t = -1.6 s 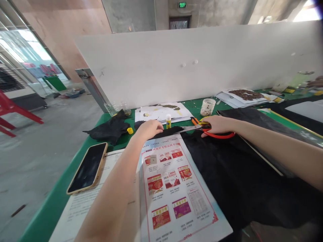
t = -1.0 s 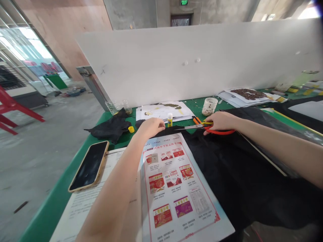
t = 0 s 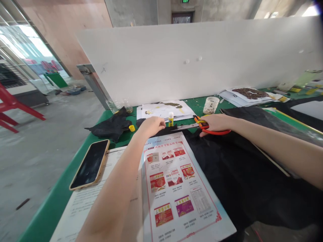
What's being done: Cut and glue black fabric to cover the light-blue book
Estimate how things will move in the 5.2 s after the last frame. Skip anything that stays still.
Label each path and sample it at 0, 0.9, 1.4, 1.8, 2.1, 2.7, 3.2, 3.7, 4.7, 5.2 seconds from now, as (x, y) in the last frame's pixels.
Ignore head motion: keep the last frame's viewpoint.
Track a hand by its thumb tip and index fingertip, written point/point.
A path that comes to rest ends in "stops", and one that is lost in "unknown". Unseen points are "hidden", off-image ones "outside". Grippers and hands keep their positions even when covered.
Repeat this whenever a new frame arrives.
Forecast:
red and yellow scissors: (202, 126) (200, 126) (198, 127) (194, 127) (194, 127) (194, 127) (191, 128) (189, 127) (184, 129) (182, 129)
narrow black fabric strip: (172, 128) (170, 127) (171, 127) (170, 127) (171, 127) (174, 126) (174, 126) (174, 124) (172, 120) (171, 119)
left hand: (165, 127)/(165, 128) (164, 127)/(164, 128) (164, 126)/(164, 128) (164, 127)/(164, 128) (168, 127)/(165, 129) (170, 127)/(170, 128) (170, 125)/(170, 127) (169, 123)/(169, 125) (168, 121)/(168, 123) (167, 120)/(167, 122)
right hand: (201, 136)/(203, 127) (198, 135)/(203, 128) (196, 137)/(197, 127) (192, 136)/(196, 130) (192, 135)/(198, 131) (192, 136)/(199, 131) (187, 137)/(193, 131) (186, 136)/(193, 131) (181, 137)/(187, 133) (178, 136)/(187, 131)

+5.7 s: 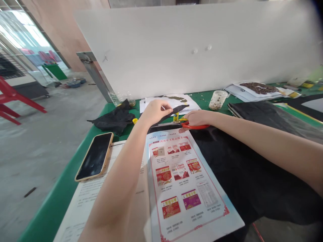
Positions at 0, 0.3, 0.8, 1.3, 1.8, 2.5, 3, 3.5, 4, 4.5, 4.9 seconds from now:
red and yellow scissors: (184, 124) (181, 123) (180, 125) (177, 124) (174, 124) (177, 122) (206, 120) (233, 121) (228, 123) (212, 124) (230, 116)
large black fabric sheet: (250, 173) (249, 173) (249, 173) (250, 174) (249, 176) (252, 177) (252, 177) (254, 174) (254, 177) (257, 183) (257, 184)
narrow black fabric strip: (175, 110) (175, 110) (175, 109) (175, 108) (175, 106) (158, 102) (149, 115) stops
left hand: (172, 110)/(172, 112) (172, 110)/(172, 112) (172, 109)/(172, 111) (172, 109)/(172, 110) (172, 107)/(172, 109) (157, 94)/(156, 96) (133, 101)/(134, 101) (166, 126)/(163, 126) (159, 133)/(158, 128) (155, 134)/(154, 128) (146, 132)/(148, 127)
right hand: (182, 132)/(186, 127) (179, 130)/(184, 126) (180, 131)/(184, 127) (176, 132)/(181, 126) (172, 134)/(183, 127) (173, 129)/(182, 123) (198, 128)/(212, 127) (224, 126)/(236, 129) (221, 127)/(230, 126) (212, 129)/(220, 129) (227, 122)/(230, 121)

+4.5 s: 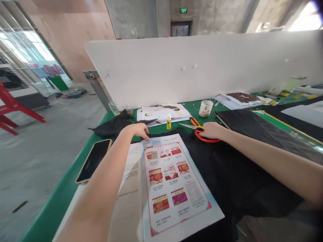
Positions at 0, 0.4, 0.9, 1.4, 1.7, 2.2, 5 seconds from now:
red and yellow scissors: (199, 130) (210, 123) (184, 123) (164, 127) (158, 126) (156, 120) (154, 130)
large black fabric sheet: (234, 178) (234, 179) (233, 177) (230, 175) (228, 174) (225, 170) (224, 174)
left hand: (149, 140)/(149, 134) (141, 138)/(144, 134) (141, 138)/(143, 137) (141, 137)/(143, 136) stops
right hand: (199, 134)/(206, 134) (208, 127)/(212, 127) (182, 132)/(192, 126) (169, 135)/(177, 124) (165, 133)/(171, 125) (161, 123)/(165, 117) (158, 137)/(169, 130)

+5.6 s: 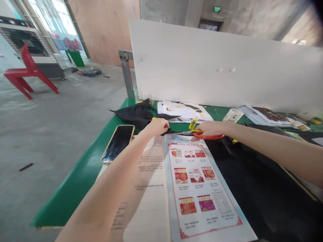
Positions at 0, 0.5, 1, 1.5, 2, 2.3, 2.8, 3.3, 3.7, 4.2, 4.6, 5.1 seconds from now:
red and yellow scissors: (196, 133) (194, 133) (199, 131) (222, 134) (248, 157) (247, 162) (273, 168) stops
large black fabric sheet: (264, 194) (263, 192) (265, 192) (265, 192) (271, 202) (268, 204) (264, 200) (260, 204) (263, 205) (270, 204) (265, 208) (267, 209)
small black fabric scrap: hidden (170, 130) (165, 120) (161, 123) hidden hidden hidden hidden hidden (162, 127) stops
left hand: (166, 128)/(168, 130) (166, 128)/(168, 130) (164, 118)/(166, 119) (160, 122)/(164, 121) (176, 134)/(176, 130) (177, 137)/(179, 133) (177, 137)/(180, 134) (175, 139)/(181, 139) (183, 141)/(180, 141) (196, 142)/(196, 139) (195, 143)/(197, 140) (195, 145)/(201, 141)
right hand: (192, 141)/(200, 137) (190, 141)/(197, 137) (194, 137)/(204, 136) (214, 139)/(224, 141) (246, 160)/(249, 160) (247, 166)/(252, 163) (230, 147)/(224, 139) (197, 137)/(194, 138) (203, 143)/(196, 140) (216, 140)/(206, 138) (236, 160)/(235, 153) (228, 164)/(223, 153)

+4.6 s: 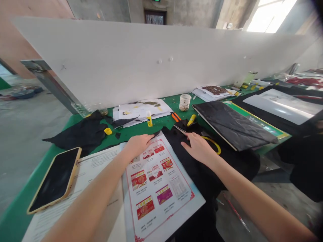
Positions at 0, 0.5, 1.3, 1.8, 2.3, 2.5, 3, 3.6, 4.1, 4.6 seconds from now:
yellow glue stick: (149, 120) (149, 120) (149, 120) (149, 120) (149, 120) (149, 120) (149, 120) (148, 116) (175, 121) (163, 124)
left hand: (151, 141)/(154, 136) (152, 142)/(157, 136) (154, 141)/(160, 133) (154, 141)/(160, 135) (146, 135)/(147, 132) (149, 136)/(154, 132) (159, 146)/(162, 135) stops
right hand: (184, 143)/(184, 136) (174, 151)/(173, 141) (167, 128)/(165, 125) (164, 131)/(164, 127) (165, 131)/(164, 128) (165, 132)/(164, 128) (163, 122)/(163, 116) (145, 116)/(147, 115) (170, 125)/(171, 120) (160, 126)/(163, 124)

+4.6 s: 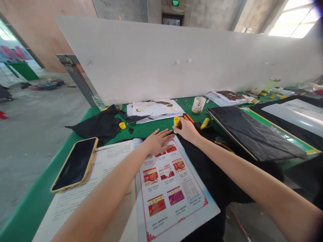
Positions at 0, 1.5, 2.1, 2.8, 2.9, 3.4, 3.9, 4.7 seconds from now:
yellow glue stick: (177, 124) (183, 122) (181, 118) (179, 122) (179, 120) (174, 122) (180, 122) (180, 114)
right hand: (174, 126)/(178, 124) (181, 122)/(184, 122) (177, 121)/(181, 121) (177, 125)/(180, 124) (176, 123)/(179, 123) (174, 122)/(177, 121) (177, 123)/(180, 123) (177, 116)/(180, 115)

